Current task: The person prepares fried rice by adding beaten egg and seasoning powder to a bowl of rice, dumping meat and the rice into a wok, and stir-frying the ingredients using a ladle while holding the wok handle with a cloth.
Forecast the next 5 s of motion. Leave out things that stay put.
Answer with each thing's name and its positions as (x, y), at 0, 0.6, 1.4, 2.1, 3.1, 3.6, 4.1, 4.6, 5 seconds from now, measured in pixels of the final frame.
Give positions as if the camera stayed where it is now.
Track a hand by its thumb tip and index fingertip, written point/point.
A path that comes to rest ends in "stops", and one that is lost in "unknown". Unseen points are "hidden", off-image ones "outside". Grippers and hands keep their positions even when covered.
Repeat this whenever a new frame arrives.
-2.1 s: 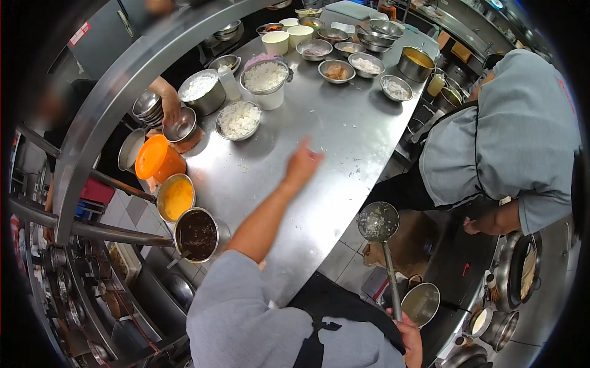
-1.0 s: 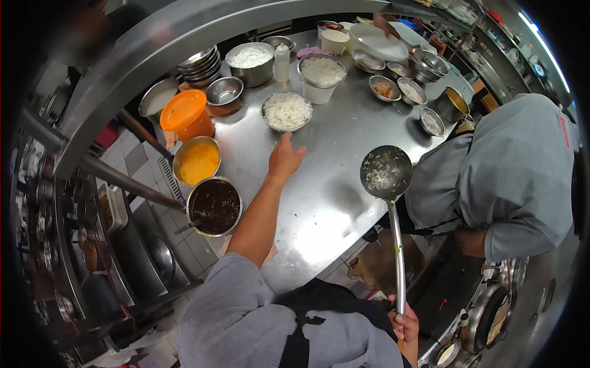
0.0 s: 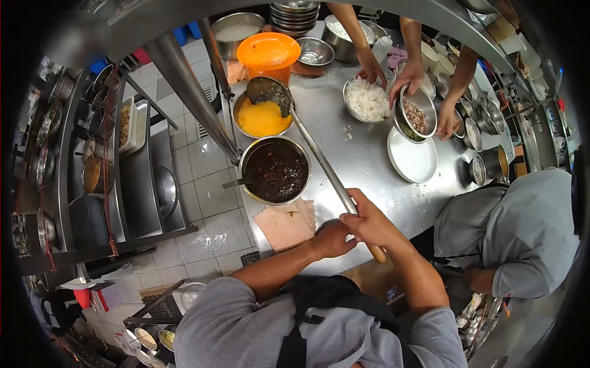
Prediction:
long steel ladle with wooden handle: (315, 152) (318, 162) (301, 177) (325, 166) (340, 198) (331, 233) (335, 291) outside outside
shallow steel bowl of white rice: (366, 99) (366, 99) (351, 137) (319, 125) (324, 137) (328, 165) (358, 242) outside outside
left hand: (357, 240)/(359, 234) (363, 234)/(367, 223) (347, 159)/(348, 169) (320, 150)/(322, 149) (331, 170)/(329, 171) (332, 211)/(328, 212) (348, 299)/(347, 298) outside outside
right hand: (342, 217)/(341, 198) (351, 204)/(332, 193) (338, 215)/(323, 198) (371, 233)/(347, 209) (387, 301)/(376, 283) (366, 353)/(360, 336) outside outside outside

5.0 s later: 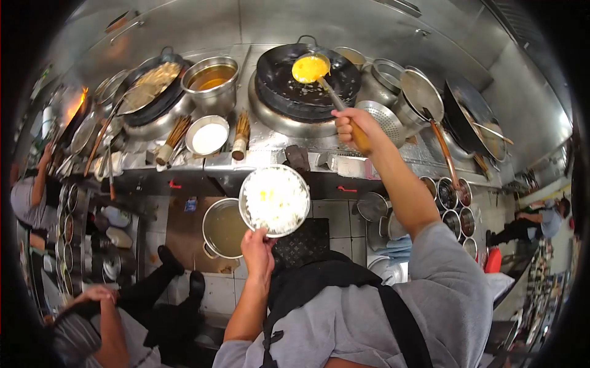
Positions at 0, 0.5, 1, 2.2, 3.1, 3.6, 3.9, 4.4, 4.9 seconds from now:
long steel ladle with wooden handle: (333, 97) (319, 96) (285, 96) stops
shallow steel bowl of white rice: (274, 201) (284, 213) (300, 216) (316, 237) (337, 262) (333, 246) (336, 245) (340, 260) (327, 257)
small metal seasoning spoon: hidden hidden hidden outside outside (371, 349) (370, 359) outside outside
left hand: (263, 229)/(263, 225) (265, 231)/(268, 226) (266, 215)/(267, 214) (280, 211)/(293, 216) (311, 230)/(315, 232) (301, 220)/(300, 218) (303, 220)/(301, 217) (312, 231)/(313, 229) (298, 228)/(296, 226)
right hand: (338, 114)/(331, 115) (345, 126)/(343, 115) (398, 324)/(407, 327) outside outside (359, 367)/(367, 365) outside outside outside

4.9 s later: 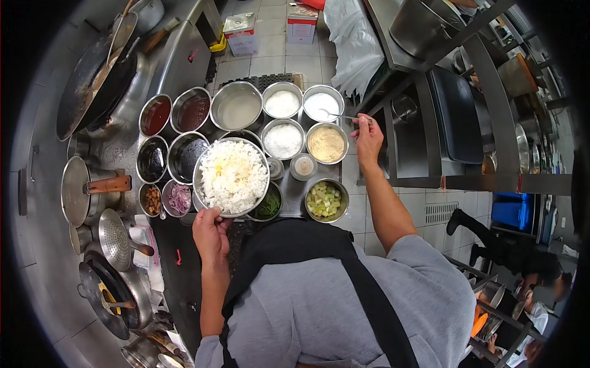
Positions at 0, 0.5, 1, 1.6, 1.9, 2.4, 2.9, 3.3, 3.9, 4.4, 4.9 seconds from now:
long steel ladle with wooden handle: (117, 305) (117, 305) (117, 305) (113, 301) (117, 297) (107, 300) (101, 297) (120, 320) (134, 348) stops
shallow steel bowl of white rice: (231, 177) (233, 158) (208, 205) (187, 329) (210, 361) outside outside (362, 364) (392, 349) stops
small metal seasoning spoon: (338, 115) (304, 110) hidden hidden hidden hidden hidden hidden hidden hidden hidden
steel bowl for diced meat: hidden hidden hidden hidden hidden hidden hidden (432, 357) (432, 357) (453, 367) outside
left hand: (215, 208)/(214, 210) (217, 189)/(216, 188) (205, 236)/(207, 240) (204, 343)/(204, 341) outside/(228, 367) outside (326, 361)/(325, 362) (370, 350)/(368, 351) (436, 348)/(432, 343) (456, 352)/(456, 352) outside
right hand: (363, 117)/(360, 114) (344, 105)/(337, 99) (335, 117)/(338, 93) (115, 325)/(102, 326) (134, 330)/(129, 325) (111, 315)/(109, 311) (115, 304)/(105, 303) (149, 350)/(141, 351) (260, 318)/(257, 317) (270, 328)/(268, 328) outside

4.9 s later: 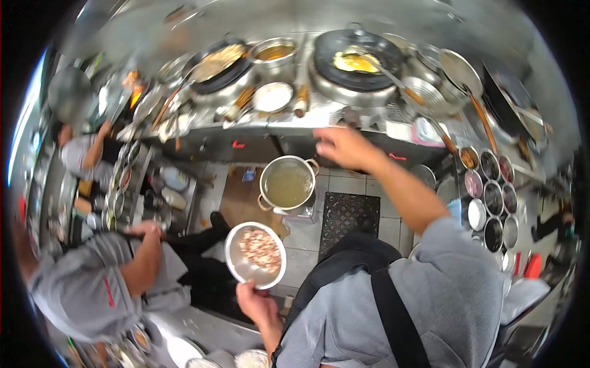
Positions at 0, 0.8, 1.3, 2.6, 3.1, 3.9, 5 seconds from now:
long steel ladle with wooden handle: (391, 77) (396, 60) (383, 67) (391, 87) (392, 81) stops
steel bowl for diced meat: (255, 255) (339, 127) (322, 74) (356, 38) (318, 106) (200, 329) hidden
left hand: (250, 282)/(250, 284) (336, 141)/(335, 141) (312, 78)/(312, 81) (351, 36)/(346, 38) (313, 120)/(317, 126) (214, 330)/(214, 327) (335, 242)/(331, 244)
right hand: (321, 151)/(317, 136) (394, 87)/(396, 77) (391, 91)/(392, 85) (411, 120)/(412, 103) (371, 116)/(373, 119) (345, 210)/(342, 208) (451, 143)/(452, 141)

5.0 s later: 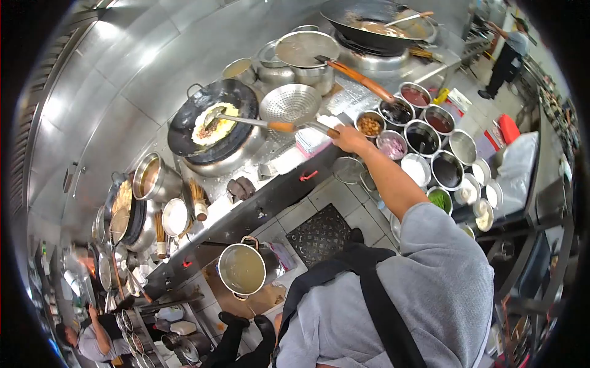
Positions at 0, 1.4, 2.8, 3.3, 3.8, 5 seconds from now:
long steel ladle with wooden handle: (251, 121) (239, 126) (275, 115) (254, 119) (273, 90) (257, 142)
left hand: (310, 291)/(309, 293) (216, 147)/(208, 139) (231, 159)/(209, 143) (230, 161)/(209, 143) (227, 163)/(209, 144) (235, 190)/(225, 189)
right hand: (336, 138)/(337, 132) (265, 137)/(254, 124) (331, 103)/(309, 99) (299, 106)/(273, 106) (323, 79)/(295, 76) (296, 166)/(288, 147)

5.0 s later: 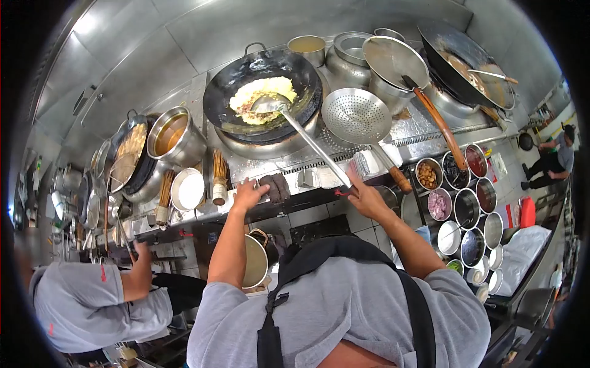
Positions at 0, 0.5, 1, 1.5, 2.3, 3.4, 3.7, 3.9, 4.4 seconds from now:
long steel ladle with wooden handle: (311, 143) (359, 90) (275, 115) (326, 129) (308, 106) (292, 119) (297, 110) (308, 142) (309, 155)
dark folded cloth: (276, 188) (277, 187) (293, 183) (292, 187) (275, 226) (277, 237) (276, 259) (279, 274) (285, 300)
left hand: (268, 188)/(255, 179) (274, 183)/(266, 181) (301, 184)/(284, 173) (299, 189)/(285, 178) (270, 227)/(283, 211) (272, 235)/(283, 227) (277, 260)/(282, 259) (285, 294)/(282, 293) (294, 299)/(288, 297)
right hand: (350, 196)/(349, 172) (427, 120)/(411, 102) (313, 146)/(309, 136) (388, 161)/(374, 140) (345, 132)/(341, 121) (318, 150)/(314, 141) (322, 159)/(324, 139) (339, 197)/(339, 180) (341, 211)/(344, 204)

